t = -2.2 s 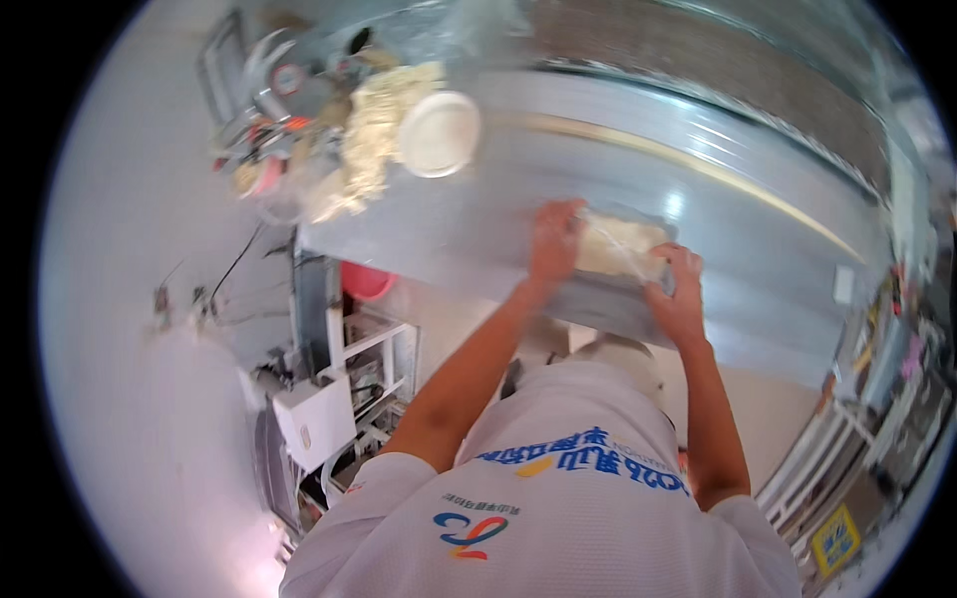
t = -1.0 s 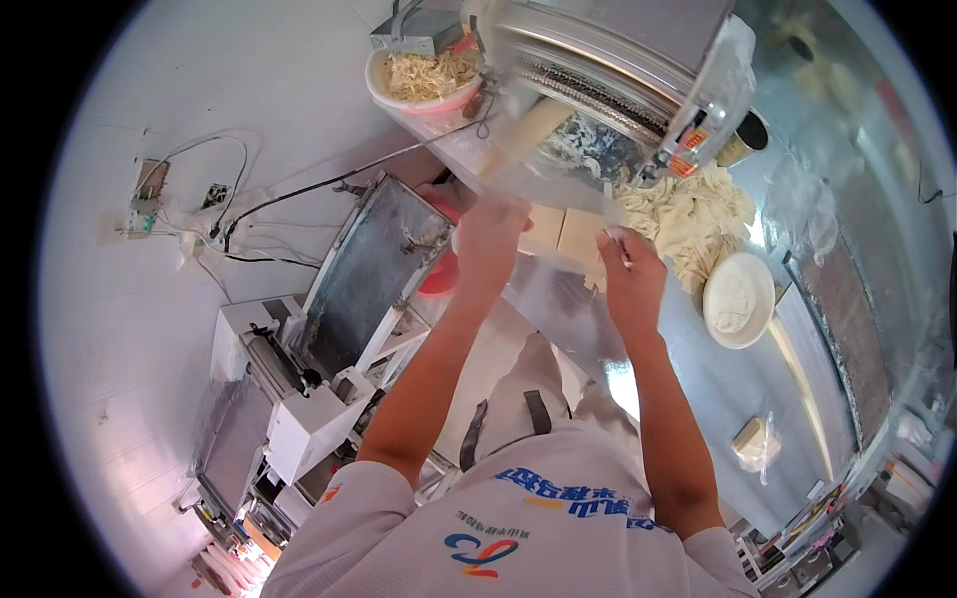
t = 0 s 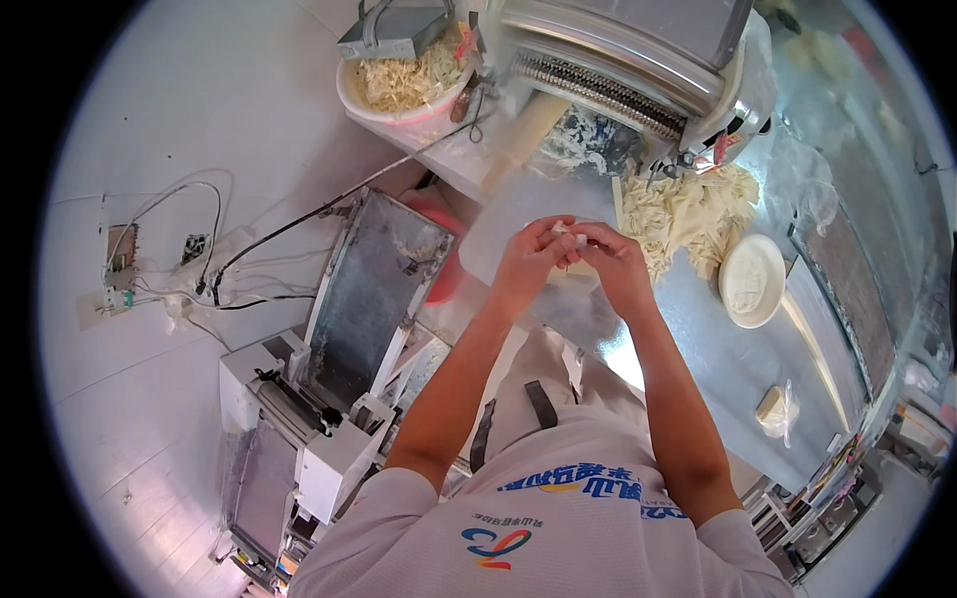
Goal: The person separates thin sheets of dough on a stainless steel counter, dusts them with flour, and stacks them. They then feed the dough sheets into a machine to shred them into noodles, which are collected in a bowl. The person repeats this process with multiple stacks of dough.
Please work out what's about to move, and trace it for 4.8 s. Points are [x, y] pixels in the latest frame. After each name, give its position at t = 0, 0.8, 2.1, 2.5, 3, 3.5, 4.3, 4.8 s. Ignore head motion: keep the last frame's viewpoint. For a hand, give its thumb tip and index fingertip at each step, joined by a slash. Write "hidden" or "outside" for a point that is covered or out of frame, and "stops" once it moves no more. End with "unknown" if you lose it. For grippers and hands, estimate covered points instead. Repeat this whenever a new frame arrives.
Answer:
stack of square dough sheets: [554, 248] [554, 248] [542, 252] [540, 257] [644, 289] [706, 364] [732, 373] [739, 279]
open clear plastic bag of dough sheets: [550, 257] [553, 247] [556, 233] [553, 236] stops
left hand: [573, 236]/[576, 225] [519, 240]/[523, 218] [511, 226]/[514, 212] [511, 229]/[512, 215] [581, 293]/[629, 290] [712, 370]/[709, 338] [742, 367]/[726, 350] [661, 373]/[650, 364]
right hand: [581, 241]/[571, 231] [574, 283]/[556, 265] [548, 246]/[543, 224] [551, 253]/[543, 239] [658, 298]/[666, 282] [740, 359]/[733, 342] [748, 359]/[731, 352] [751, 274]/[761, 276]

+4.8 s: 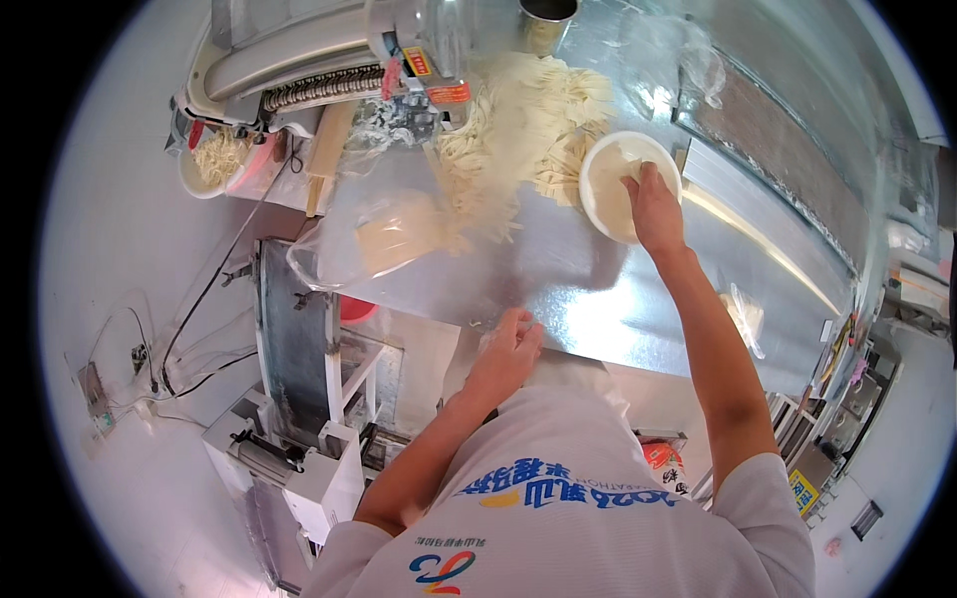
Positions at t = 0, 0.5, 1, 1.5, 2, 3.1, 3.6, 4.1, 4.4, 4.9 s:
stack of square dough sheets: [618, 191] [621, 189] [691, 185] [679, 189] [680, 210] [718, 306] [669, 303] [671, 313] [657, 344] [638, 306]
left hand: [540, 330]/[530, 321] [523, 332]/[515, 324] [519, 332]/[515, 327] [527, 340]/[520, 330] [598, 288]/[600, 297] [734, 337]/[701, 218] [683, 295]/[682, 259] [672, 324]/[670, 270] [654, 352]/[645, 267] [630, 309]/[621, 246]
right hand: [628, 181]/[645, 178] [626, 180]/[640, 172] [710, 160]/[690, 147] [697, 175]/[698, 173] [682, 198]/[689, 189] [693, 284]/[705, 244] [692, 276]/[696, 259] [708, 294]/[712, 260] [662, 350]/[636, 297] [653, 311]/[647, 271]

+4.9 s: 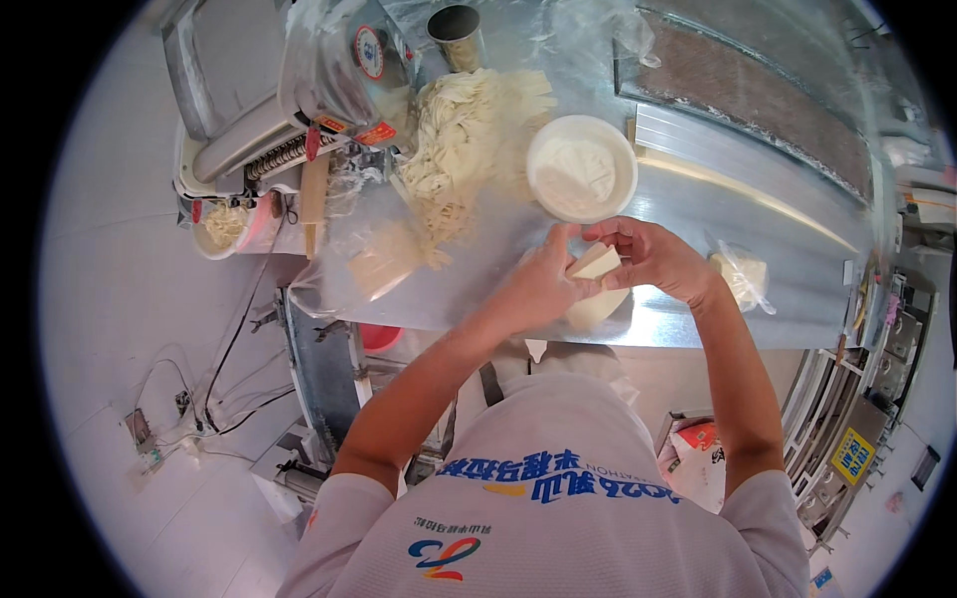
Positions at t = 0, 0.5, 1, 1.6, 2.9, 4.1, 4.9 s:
stack of square dough sheets: [595, 281] [589, 172] [583, 165] [604, 182] [601, 174] [594, 310] [651, 237]
left hand: [589, 286]/[572, 227] [576, 185]/[582, 153] [571, 177]/[572, 152] [624, 168]/[605, 157] [592, 194]/[634, 223] [602, 287]/[586, 254] [577, 281]/[580, 289]
right hand: [607, 282]/[596, 244] [596, 180]/[595, 155] [596, 172]/[592, 150] [645, 134]/[581, 140] [604, 154]/[626, 154] [607, 258]/[586, 272] [671, 207]/[653, 214]

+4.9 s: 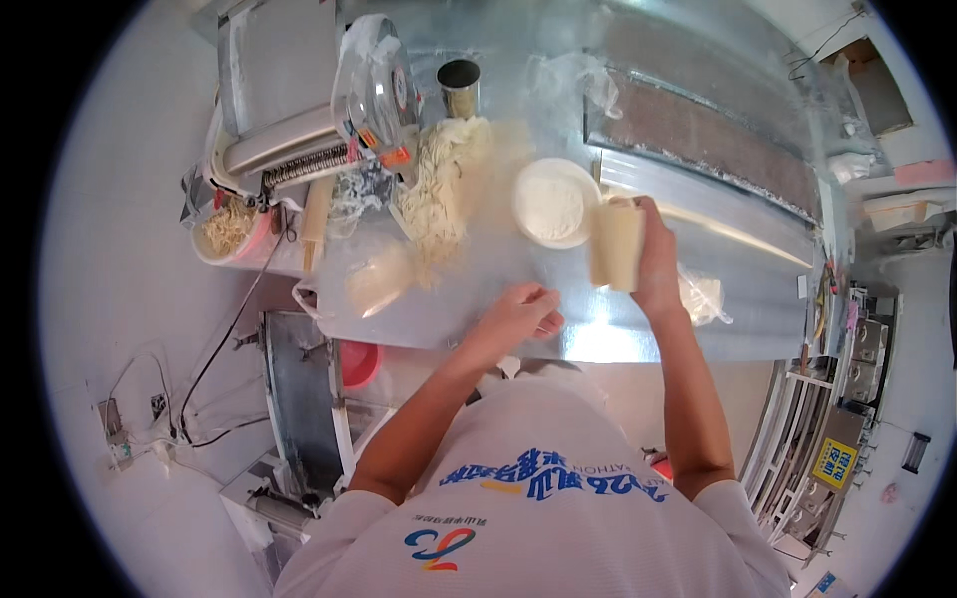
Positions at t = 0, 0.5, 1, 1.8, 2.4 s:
stack of square dough sheets: [616, 244] [585, 278] [593, 285] [520, 322] [445, 353]
left hand: [555, 294]/[557, 305] [563, 246]/[606, 245] [618, 324]/[591, 256] [523, 325]/[523, 298] [444, 353]/[426, 323]
right hand: [630, 218]/[616, 227] [605, 230]/[609, 254] [623, 244]/[592, 247] [547, 276]/[549, 279] [445, 347]/[442, 334]

